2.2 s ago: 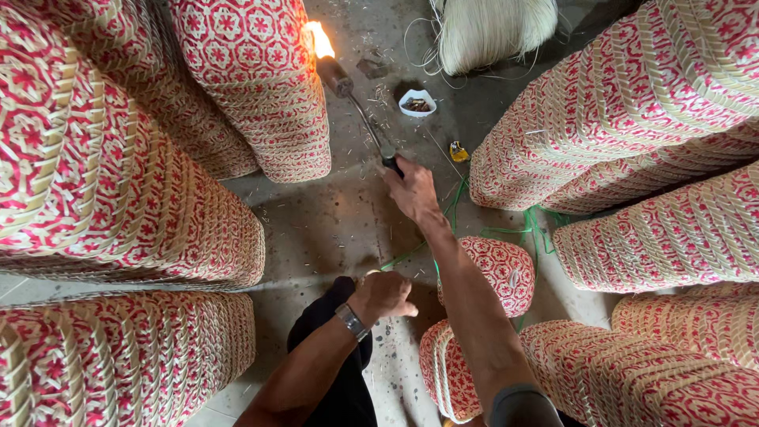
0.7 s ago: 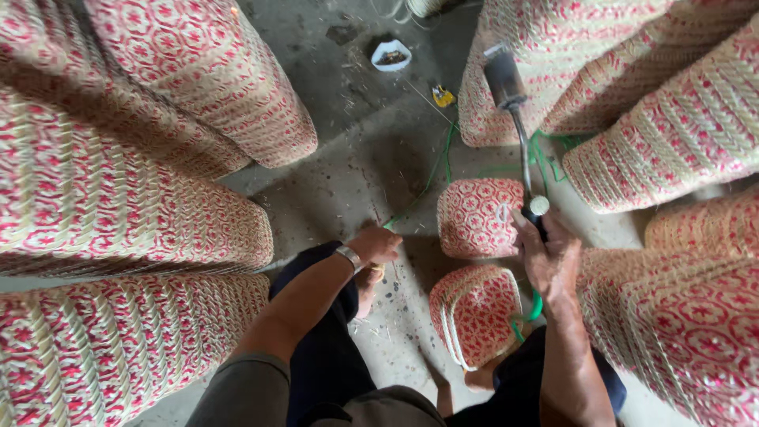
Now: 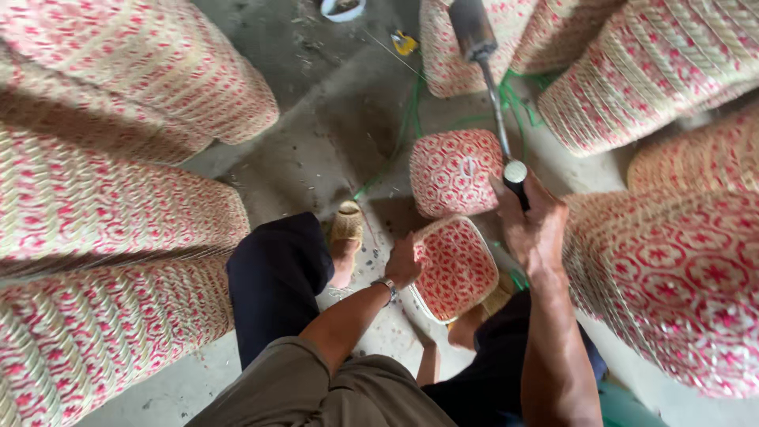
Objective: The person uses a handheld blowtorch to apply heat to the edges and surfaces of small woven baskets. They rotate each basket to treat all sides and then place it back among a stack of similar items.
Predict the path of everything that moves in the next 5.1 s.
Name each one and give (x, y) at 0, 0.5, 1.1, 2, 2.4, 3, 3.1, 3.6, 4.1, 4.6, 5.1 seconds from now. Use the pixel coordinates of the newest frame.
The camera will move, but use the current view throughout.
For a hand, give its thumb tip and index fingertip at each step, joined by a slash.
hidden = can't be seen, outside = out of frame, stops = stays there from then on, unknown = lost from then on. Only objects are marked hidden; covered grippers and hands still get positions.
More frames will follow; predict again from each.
handheld gas blowtorch: (495, 101) (483, 113) (456, 162) (425, 227) (428, 217) (433, 212) (436, 211) (442, 264) (432, 292) (421, 294) (414, 300)
red and cream woven basket with loop: (453, 267) (430, 279) (433, 278) (399, 277) (399, 286) (407, 271) (411, 264) (339, 182) (283, 217) (282, 197) (247, 192)
red and cream woven basket: (448, 273) (427, 288) (428, 309) (393, 315) (391, 318) (393, 362) stops
left hand: (423, 259)/(409, 228) (387, 279)/(375, 263) (388, 292)/(381, 287) (411, 343)/(412, 318) (398, 350)/(399, 341) (405, 292)/(402, 276) (405, 286)/(398, 262) (270, 208)/(291, 214) (156, 231)/(173, 263) (142, 213)/(160, 246) (124, 242)/(164, 223)
right hand: (494, 181)/(504, 169) (491, 196)/(498, 188) (483, 245)/(493, 218) (453, 304)/(453, 287) (450, 298)/(454, 285) (457, 293)/(459, 281) (450, 290)/(465, 281) (497, 358)/(496, 360) (486, 380)/(504, 392) (482, 387)/(496, 397) (476, 396)/(489, 407)

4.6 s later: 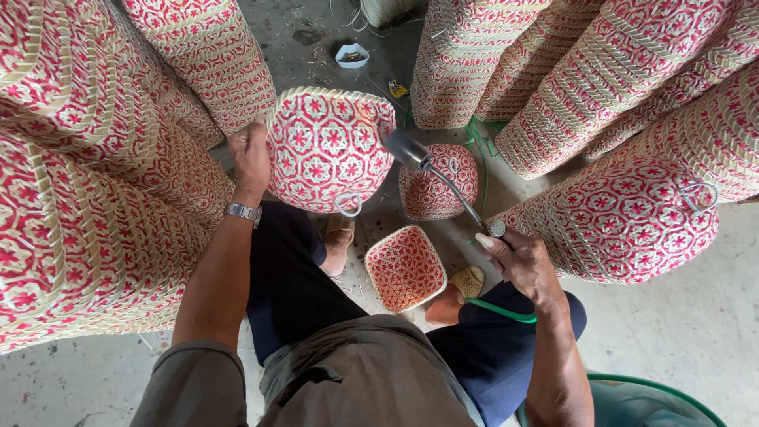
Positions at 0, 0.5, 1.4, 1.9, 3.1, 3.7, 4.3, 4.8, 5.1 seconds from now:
handheld gas blowtorch: (445, 181) (443, 180) (438, 185) (422, 191) (438, 181) (442, 182) (440, 170) (423, 164) (424, 168)
red and cream woven basket with loop: (330, 151) (310, 139) (299, 110) (297, 98) (306, 96) (317, 117) (326, 123) (351, 132) (336, 130)
left hand: (258, 118)/(257, 148) (248, 127)/(268, 130) (229, 125)/(258, 108) (241, 124)/(270, 101) (232, 97)/(249, 92) (246, 94)/(249, 128) (265, 101)/(267, 134) (319, 136)/(329, 133) (310, 136)/(320, 133)
right hand: (484, 239)/(490, 256) (482, 239)/(487, 256) (472, 242)/(483, 257) (461, 247)/(465, 247) (471, 243)/(478, 232) (473, 241)/(480, 232) (473, 229)/(478, 220) (456, 219)/(471, 213) (461, 227)/(474, 224)

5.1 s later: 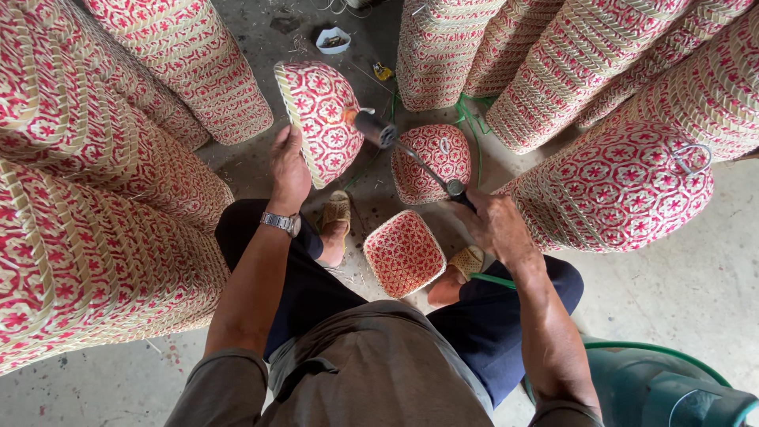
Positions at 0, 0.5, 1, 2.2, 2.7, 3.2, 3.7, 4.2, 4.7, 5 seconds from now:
handheld gas blowtorch: (412, 154) (396, 182) (409, 173) (420, 149) (504, 85) (506, 79) (475, 74) (444, 111) (391, 84) (442, 68)
red and cream woven basket with loop: (320, 122) (301, 110) (296, 105) (328, 119) (325, 87) (338, 90) (346, 96) (294, 77) (326, 98) (358, 127)
left hand: (293, 131)/(304, 126) (268, 121)/(279, 113) (245, 123)/(260, 110) (301, 121)/(308, 114) (267, 76)/(280, 62) (274, 78)/(285, 69) (288, 84)/(297, 76) (327, 129)/(331, 114) (353, 166)/(363, 150) (391, 197)/(398, 176)
right hand: (453, 210)/(466, 206) (436, 229)/(453, 220) (449, 225)/(452, 216) (465, 203)/(468, 199) (506, 169)/(505, 190) (504, 163)/(506, 179) (485, 161)/(490, 175) (485, 181)/(490, 187) (423, 151)/(431, 143) (419, 151)/(444, 160)

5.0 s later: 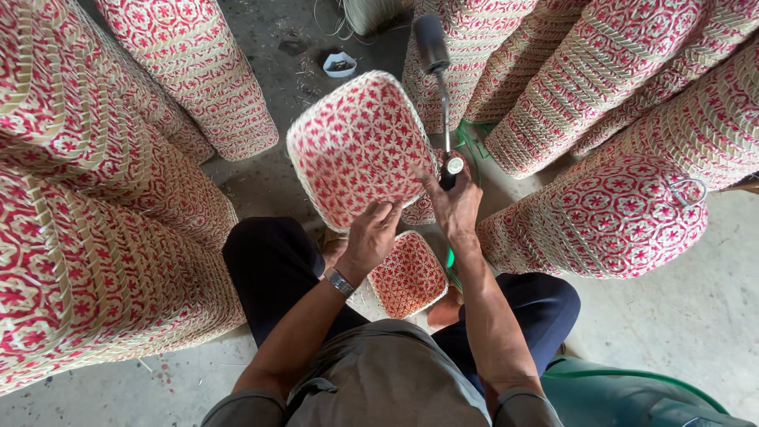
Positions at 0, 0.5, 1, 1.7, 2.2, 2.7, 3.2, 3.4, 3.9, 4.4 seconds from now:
handheld gas blowtorch: (444, 97) (465, 116) (477, 101) (453, 103) (395, 178) (396, 178) (398, 172) (400, 169) (414, 152) (493, 133)
red and cream woven basket with loop: (362, 149) (396, 193) (409, 193) (416, 224) (384, 169) (371, 164) (365, 162) (369, 159) (340, 123) (311, 121)
left hand: (391, 218)/(399, 197) (251, 126)/(301, 111) (253, 118)/(301, 103) (360, 210)/(361, 200) (341, 196)/(340, 188) (340, 195)/(341, 192) (335, 196)/(333, 184) (339, 197)/(335, 185) (322, 173)/(322, 164) (299, 139)/(300, 133)
right hand: (420, 174)/(444, 184) (457, 181)/(469, 187) (471, 178)/(488, 192) (467, 175)/(486, 183) (417, 230)/(429, 227) (412, 228)/(425, 228) (431, 227)/(441, 223) (420, 225)/(425, 221) (436, 220)/(444, 217) (489, 209)/(489, 220)

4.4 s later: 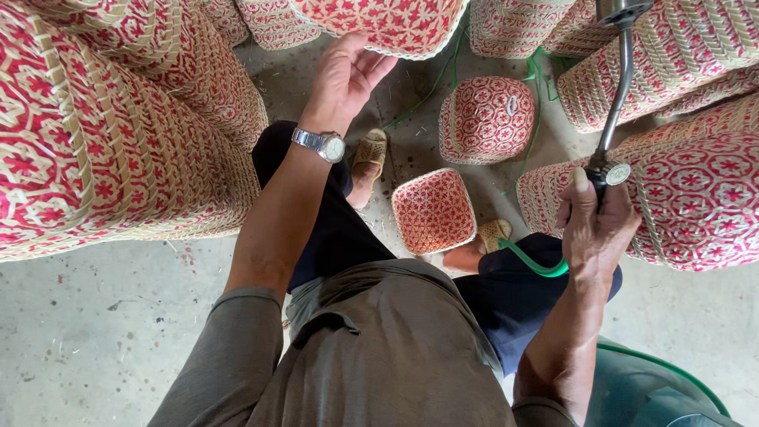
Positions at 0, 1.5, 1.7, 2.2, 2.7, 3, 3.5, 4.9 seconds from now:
handheld gas blowtorch: (625, 74) (447, 102) (461, 111) (473, 106) (502, 86) (520, 77) (526, 86) (508, 88)
red and cream woven basket with loop: (382, 14) outside outside outside (376, 0) (383, 5) (383, 9) (409, 72)
left hand: (362, 36)/(365, 28) (352, 66)/(338, 53) (342, 64)/(328, 53) (347, 69)/(328, 60) (355, 81)/(337, 66) (353, 82)/(339, 66) (337, 66)/(328, 45) (357, 94)/(358, 77)
right hand: (581, 171)/(574, 184) (479, 165)/(489, 150) (486, 180)/(497, 169) (489, 181)/(503, 175) (512, 164)/(519, 159) (528, 155)/(542, 141) (531, 165)/(535, 177) (514, 160)/(516, 163)

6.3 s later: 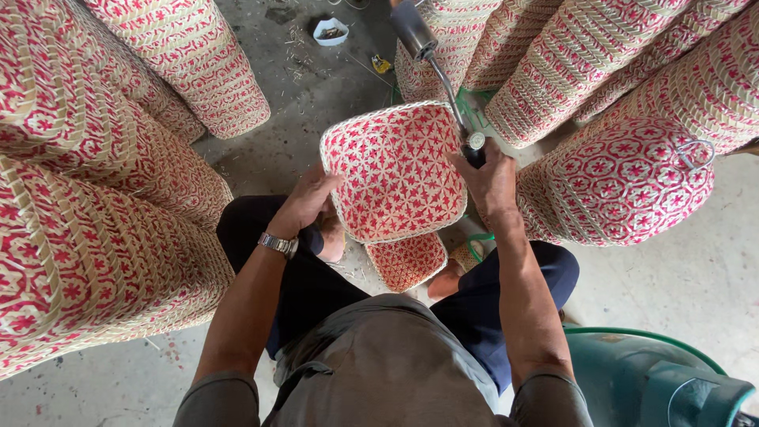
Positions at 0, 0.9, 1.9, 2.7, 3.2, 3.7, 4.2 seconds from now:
handheld gas blowtorch: (442, 77) (378, 154) (401, 131) (393, 152) (404, 170) (396, 149) (397, 153)
red and cream woven basket with loop: (395, 172) (368, 141) (333, 126) (333, 106) (312, 85) (335, 98) (352, 122)
left hand: (344, 175)/(346, 175) (334, 183)/(339, 172) (313, 172)/(301, 160) (318, 165)/(313, 156) (301, 152)/(297, 144) (316, 161)/(311, 154) (322, 172)/(325, 163)
right hand: (450, 156)/(472, 152) (403, 193)/(412, 184) (424, 186)/(435, 182) (408, 183)/(422, 179) (434, 210)/(444, 197) (416, 196)/(428, 187) (412, 188)/(421, 180)

